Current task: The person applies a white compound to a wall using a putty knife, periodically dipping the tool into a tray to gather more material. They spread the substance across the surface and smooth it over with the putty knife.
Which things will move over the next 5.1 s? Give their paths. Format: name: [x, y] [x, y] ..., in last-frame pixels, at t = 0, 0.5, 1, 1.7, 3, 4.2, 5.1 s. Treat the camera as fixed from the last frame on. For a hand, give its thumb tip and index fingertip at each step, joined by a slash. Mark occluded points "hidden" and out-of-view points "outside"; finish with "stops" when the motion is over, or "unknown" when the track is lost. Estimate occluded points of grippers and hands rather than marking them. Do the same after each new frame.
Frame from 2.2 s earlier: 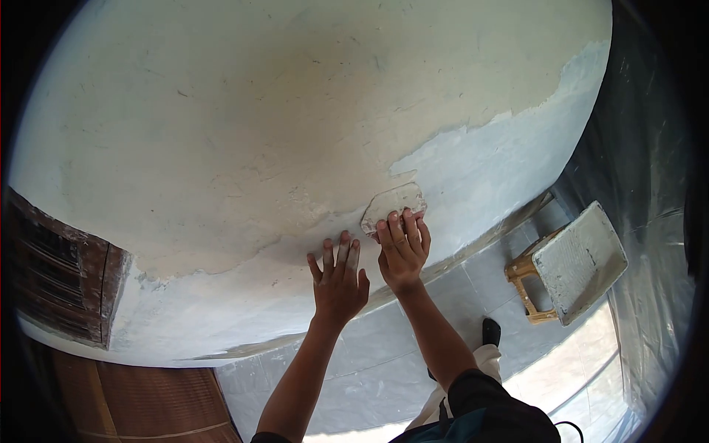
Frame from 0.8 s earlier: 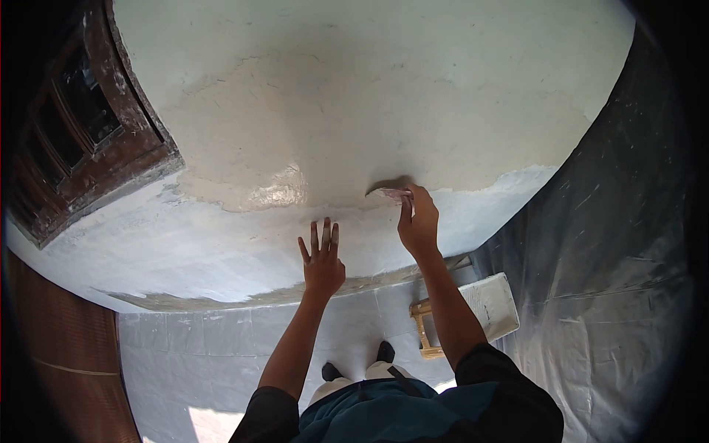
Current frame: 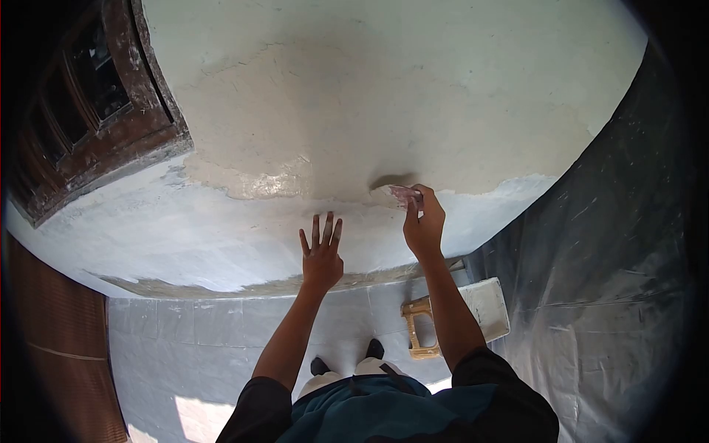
flat pink putty scraper coated in white compound: [399, 195] [407, 194] [399, 197] [404, 195] [415, 196] [417, 193] [403, 199]

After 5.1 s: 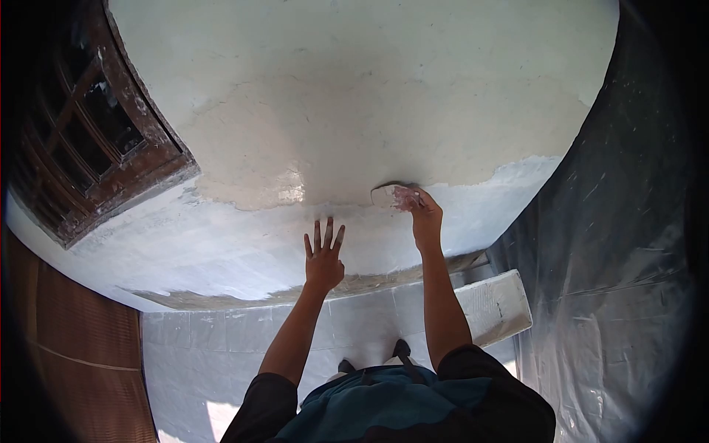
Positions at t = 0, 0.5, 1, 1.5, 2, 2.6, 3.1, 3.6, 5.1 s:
flat pink putty scraper coated in white compound: [395, 197] [412, 203] [410, 209] [397, 204] [395, 207] [404, 209] [406, 218] [400, 183] [415, 188]
left hand: [338, 262]/[341, 226] [338, 262]/[345, 227] [362, 263]/[370, 229] [361, 266]/[358, 232] [362, 266]/[357, 236] [362, 266]/[353, 237] [375, 262]/[368, 231] [373, 257]/[367, 226] [356, 263]/[364, 231]
right hand: [409, 201]/[408, 190] [427, 207]/[428, 200] [420, 227]/[419, 213] [401, 226]/[390, 216] [397, 215]/[388, 212] [423, 211]/[401, 213] [418, 223]/[416, 215] [409, 185]/[405, 176] [425, 187]/[427, 176]

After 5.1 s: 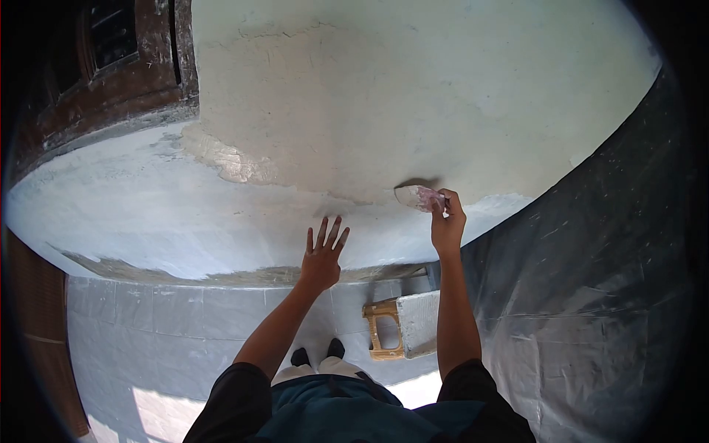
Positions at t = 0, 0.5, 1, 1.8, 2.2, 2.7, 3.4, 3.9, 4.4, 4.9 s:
flat pink putty scraper coated in white compound: [419, 198] [406, 201] [417, 204] [442, 206] [429, 202] [427, 203] [444, 302] [441, 351] [434, 360] [456, 351]
right hand: [429, 200]/[435, 191] [421, 205]/[424, 197] [426, 206]/[431, 199] [452, 214]/[457, 208] [443, 209]/[446, 204] [439, 210]/[442, 205] [451, 305]/[452, 304] [446, 352]/[447, 352] [440, 363]/[439, 363] [462, 354]/[463, 355]

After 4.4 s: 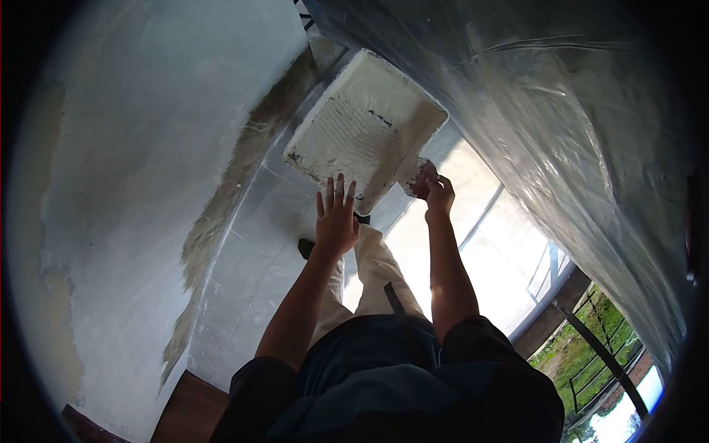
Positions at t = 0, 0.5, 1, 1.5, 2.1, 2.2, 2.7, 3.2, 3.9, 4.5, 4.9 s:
flat pink putty scraper coated in white compound: [418, 177] [431, 159] [403, 110] [402, 115] [400, 135] [392, 138] [335, 167] [132, 243] [73, 289] [89, 241] [108, 242]
left hand: [353, 219]/[351, 183] [354, 216]/[354, 180] [349, 187]/[349, 152] unknown
right hand: [427, 178]/[430, 175] [444, 161]/[449, 158] [410, 108]/[409, 98] [408, 110]/[411, 101] [407, 125]/[408, 119] [400, 127]/[403, 122] [349, 161]/[346, 157] [144, 247]/[136, 232] [92, 289]/[77, 301] [106, 255]/[92, 262] [127, 257]/[113, 261]

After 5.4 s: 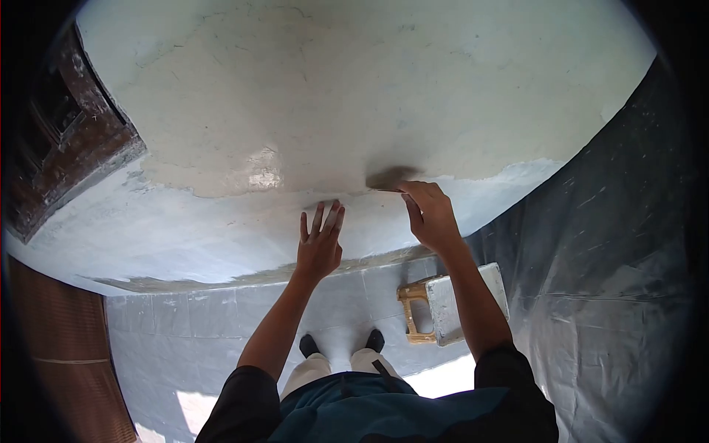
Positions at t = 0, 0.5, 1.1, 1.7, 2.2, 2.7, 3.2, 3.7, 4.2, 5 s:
flat pink putty scraper coated in white compound: [387, 188] [390, 178] [391, 180] [401, 185] [409, 168] [395, 182] [419, 176] [377, 184] [367, 186] [359, 175]
right hand: [407, 198]/[401, 186] [408, 181]/[402, 170] [414, 184]/[410, 170] [419, 184]/[415, 173] [424, 172]/[422, 158] [418, 179]/[413, 166] [432, 180]/[431, 167] [393, 177]/[382, 177] [377, 176]/[374, 176] [368, 172]/[370, 175]

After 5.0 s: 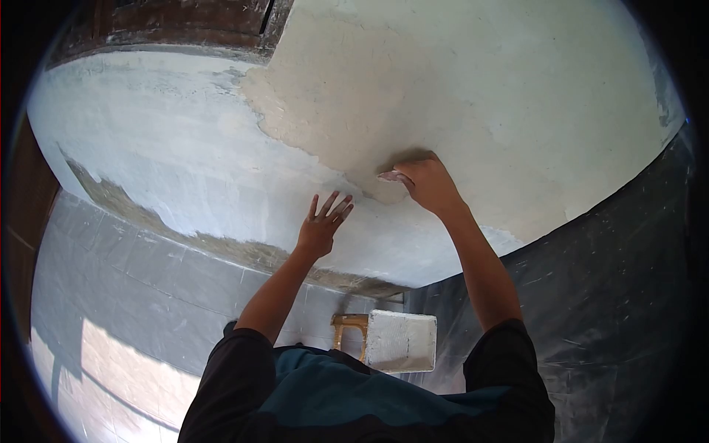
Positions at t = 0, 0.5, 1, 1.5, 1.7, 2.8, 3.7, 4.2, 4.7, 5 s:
flat pink putty scraper coated in white compound: [391, 176] [395, 178] [414, 178] [403, 216] [397, 219] [412, 215] [420, 215] [403, 206] [413, 297] [411, 333]
right hand: [398, 176]/[398, 179] [403, 176]/[402, 179] [424, 180]/[423, 175] [416, 220]/[419, 215] [407, 224]/[412, 220] [424, 221]/[428, 217] [429, 219]/[433, 214] [416, 215]/[420, 211] [420, 304]/[421, 301] [418, 340]/[418, 337]

